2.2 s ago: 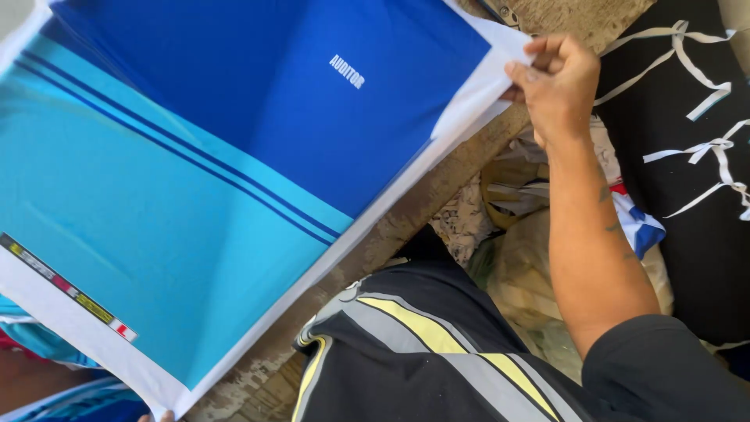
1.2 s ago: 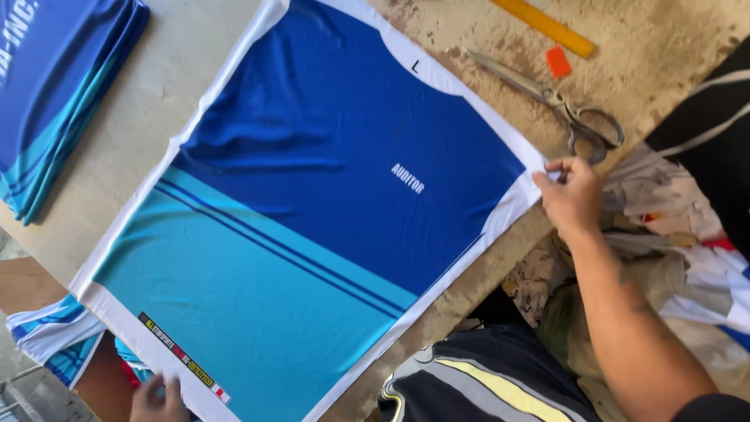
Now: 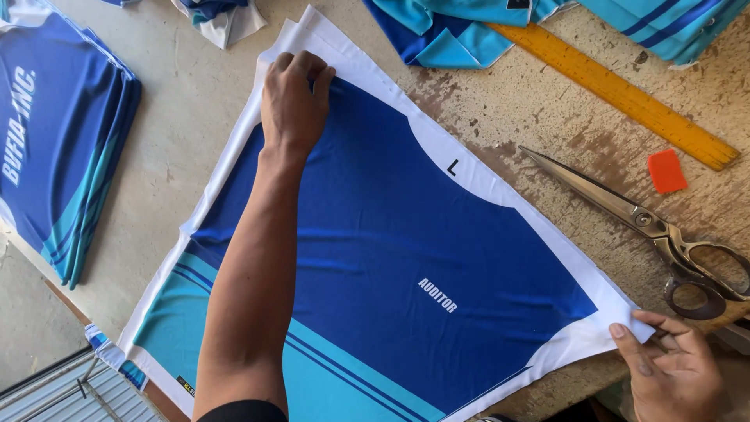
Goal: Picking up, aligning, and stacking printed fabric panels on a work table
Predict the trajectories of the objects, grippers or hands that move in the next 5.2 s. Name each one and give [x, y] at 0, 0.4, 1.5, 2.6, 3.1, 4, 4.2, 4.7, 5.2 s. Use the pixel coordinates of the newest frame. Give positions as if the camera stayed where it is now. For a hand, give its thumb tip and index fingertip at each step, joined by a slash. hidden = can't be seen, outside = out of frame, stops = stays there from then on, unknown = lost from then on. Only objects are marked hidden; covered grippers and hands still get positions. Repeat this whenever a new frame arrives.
blue and turquoise AUDITOR panel with white border: [346, 299] [343, 298] [316, 293] [310, 322] [271, 345] [307, 308] [298, 315] [291, 312] [238, 348]
left hand: [328, 70]/[323, 73] [332, 56]/[326, 64] [327, 335]/[314, 320] [162, 276]/[158, 276] [181, 330]/[176, 327] [122, 357]/[117, 348] [134, 345]/[130, 344] [130, 346]/[119, 351] [110, 365]/[101, 373]
right hand: [614, 327]/[641, 317] [618, 329]/[641, 321] [529, 194]/[537, 188] [247, 142]/[241, 138] [243, 160]/[220, 152] [242, 204]/[234, 192] [230, 217]/[216, 197] stops

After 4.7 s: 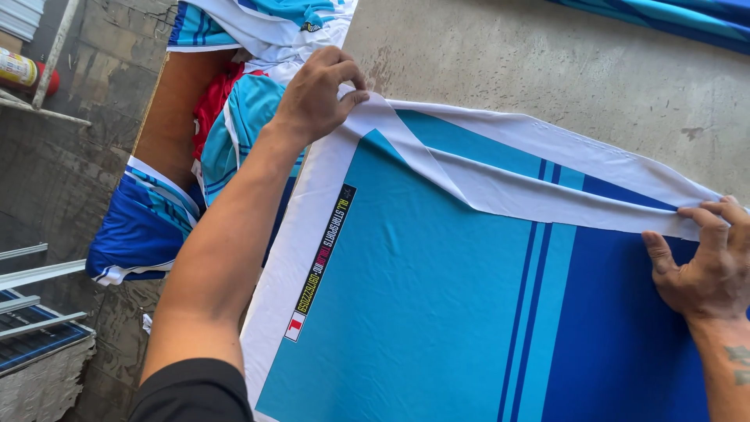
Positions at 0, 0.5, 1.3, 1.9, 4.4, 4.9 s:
blue and turquoise AUDITOR panel with white border: [545, 334] [546, 334] [548, 319] [551, 330] [540, 373] [540, 373]
left hand: [365, 101]/[360, 92] [356, 100]/[348, 95] [350, 90]/[340, 90] [425, 129]/[432, 108] outside unknown
right hand: [649, 231]/[689, 211] [648, 230]/[687, 212] [696, 200]/[705, 205] [744, 244]/outside unknown

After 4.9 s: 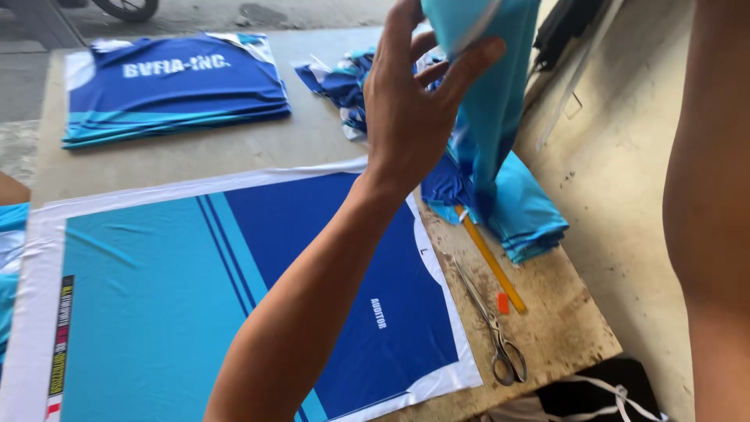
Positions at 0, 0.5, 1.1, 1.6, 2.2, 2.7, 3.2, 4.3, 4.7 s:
blue and turquoise AUDITOR panel with white border: [234, 299] [234, 299] [234, 299] [231, 291] [236, 278] [219, 289] [255, 283] stops
trimmed blue and turquoise fabric panel: [486, 82] [222, 266] [230, 392] [246, 374] [253, 382] [253, 382] [268, 364] [269, 374] [201, 377]
left hand: [494, 52]/outside [197, 203]/[195, 187] [214, 384]/[217, 377] outside outside outside outside [165, 410]/[146, 407] [78, 319]/[88, 323]

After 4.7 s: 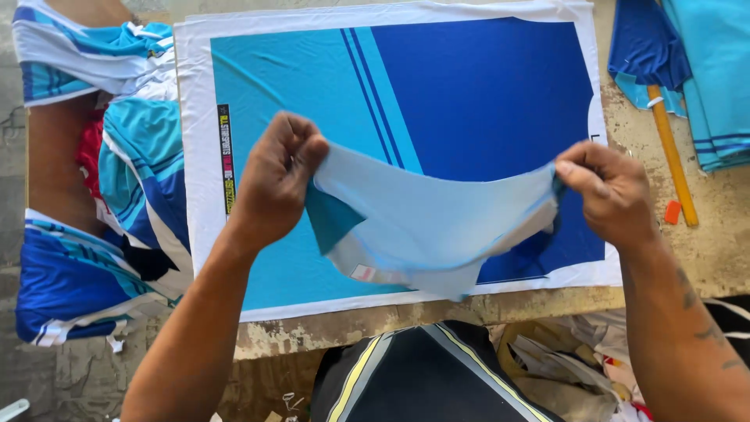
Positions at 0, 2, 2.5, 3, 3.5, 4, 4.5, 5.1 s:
trimmed blue and turquoise fabric panel: [428, 223] [377, 96] [428, 86] outside [395, 104] [380, 112] [397, 144] [399, 184]
left hand: [323, 142]/[323, 149] [182, 116]/[189, 86] [219, 64]/[286, 93] [137, 3]/outside [262, 217]/[249, 179] [250, 236]/[239, 220] [241, 260]/[227, 246] [252, 294]/[226, 285]

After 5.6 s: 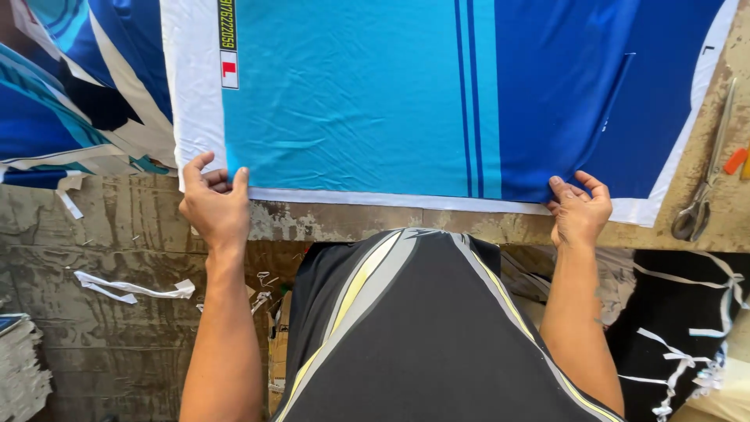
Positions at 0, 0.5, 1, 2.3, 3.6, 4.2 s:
trimmed blue and turquoise fabric panel: [439, 76] [441, 72] [453, 51] [431, 70] [448, 55] [432, 42]
left hand: [241, 174]/[209, 155] [247, 175]/[220, 159] [242, 170]/[219, 154] outside outside [243, 174]/[233, 181]
right hand: [553, 177]/[579, 175] [558, 174]/[581, 171] [553, 184]/[580, 184] outside [616, 31]/[613, 51] [492, 169]/[523, 157]

